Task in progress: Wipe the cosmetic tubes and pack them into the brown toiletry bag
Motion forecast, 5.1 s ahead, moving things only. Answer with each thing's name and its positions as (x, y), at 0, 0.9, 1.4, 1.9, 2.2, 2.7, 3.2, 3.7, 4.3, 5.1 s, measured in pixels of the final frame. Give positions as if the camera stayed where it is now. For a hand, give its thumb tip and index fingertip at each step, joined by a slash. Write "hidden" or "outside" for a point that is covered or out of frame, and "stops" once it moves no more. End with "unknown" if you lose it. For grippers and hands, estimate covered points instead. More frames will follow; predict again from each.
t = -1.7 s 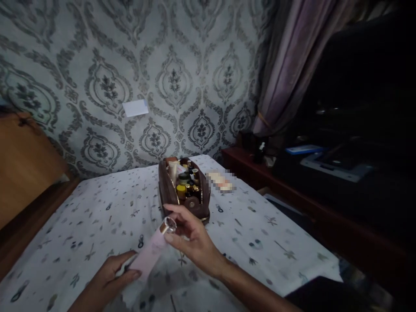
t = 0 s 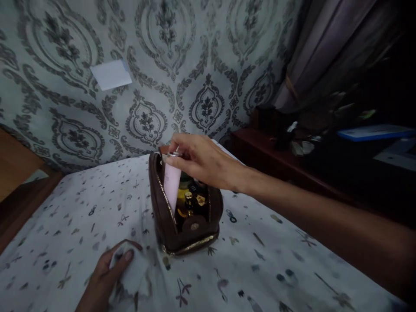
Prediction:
pink cosmetic tube with silver cap: (172, 182) (176, 198) (173, 198) (174, 202) (175, 204) (173, 196) (171, 178) (170, 183) (170, 184) (175, 205)
white wipe: (132, 270) (139, 272) (140, 270) (142, 273) (141, 272) (138, 273) (140, 271) (139, 270) (142, 210) (148, 175)
left hand: (134, 248)/(137, 249) (139, 251)/(143, 251) (138, 248)/(141, 247) (138, 247)/(142, 246) (137, 247)/(141, 244) (138, 249)/(142, 247) (140, 248)/(143, 248) (139, 247)/(141, 245) (148, 198)/(148, 195) (157, 169)/(160, 164)
right hand: (169, 159)/(173, 158) (176, 168)/(174, 174) (173, 172)/(167, 173) unknown

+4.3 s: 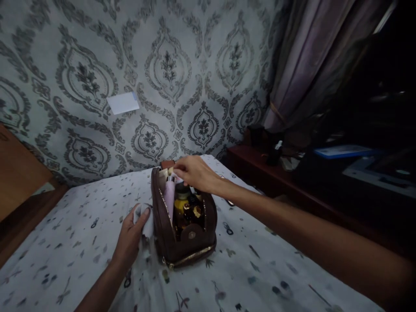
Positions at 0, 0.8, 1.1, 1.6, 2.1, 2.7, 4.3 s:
pink cosmetic tube with silver cap: (170, 195) (174, 214) stops
white wipe: (144, 219) (152, 186) (156, 185) (156, 185) (153, 188) (119, 211) hidden
left hand: (150, 208)/(150, 206) (159, 182)/(161, 177) (162, 182)/(164, 175) (163, 181)/(164, 172) (162, 181)/(163, 172) (132, 195)/(138, 193) (165, 159)/(165, 160)
right hand: (177, 171)/(176, 177) (187, 158)/(177, 170) (184, 160)/(176, 167) (181, 164)/(178, 162) (178, 166)/(176, 165) (185, 170)/(184, 174) (172, 155)/(171, 159)

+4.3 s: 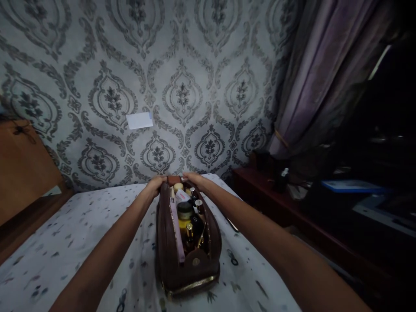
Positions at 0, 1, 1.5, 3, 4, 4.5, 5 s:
left hand: (171, 174)/(171, 175) (173, 175)/(171, 171) (173, 176)/(171, 170) (178, 206)/(180, 187) (186, 240)/(177, 199) (184, 240)/(177, 200) (184, 250)/(177, 212)
right hand: (178, 172)/(177, 175) (179, 178)/(180, 172) (182, 177)/(182, 172) (186, 194)/(179, 182) (186, 204)/(184, 189) (189, 209)/(185, 191) (190, 210)/(185, 191)

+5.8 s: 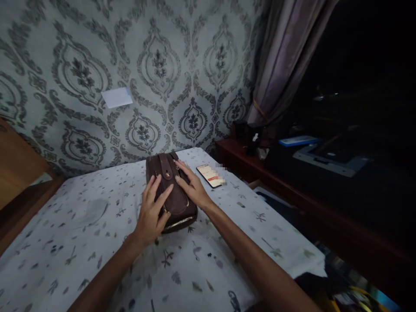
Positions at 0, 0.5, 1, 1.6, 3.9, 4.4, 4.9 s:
left hand: (169, 205)/(174, 185) (166, 207)/(170, 184) (170, 206)/(175, 185) (151, 162)/(152, 157) unknown
right hand: (175, 176)/(173, 160) (179, 192)/(180, 173) (181, 191)/(180, 173) (177, 181)/(178, 164) (170, 178)/(172, 159) stops

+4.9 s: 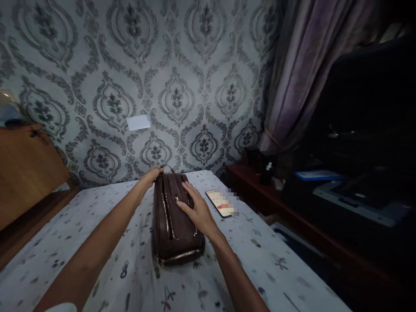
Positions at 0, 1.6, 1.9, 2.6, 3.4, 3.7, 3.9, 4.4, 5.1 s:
left hand: (166, 167)/(165, 167) (180, 165)/(176, 167) unknown

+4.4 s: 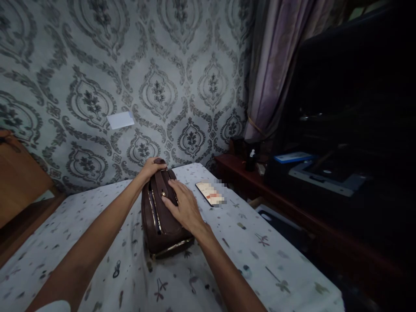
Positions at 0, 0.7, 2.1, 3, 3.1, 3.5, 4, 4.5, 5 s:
left hand: (168, 166)/(164, 166) (169, 167)/(166, 168) (171, 170)/(168, 171) (171, 171)/(169, 172) (171, 172)/(169, 173) (171, 175)/(171, 172) (164, 172)/(164, 169) (153, 170)/(149, 173) (151, 168)/(148, 172)
right hand: (164, 197)/(167, 182) (169, 200)/(167, 185) (165, 196)/(168, 186) (166, 197)/(170, 185) (167, 197)/(170, 183) (167, 197)/(169, 184) (168, 197)/(169, 183) (146, 207)/(146, 197) (148, 207)/(147, 198)

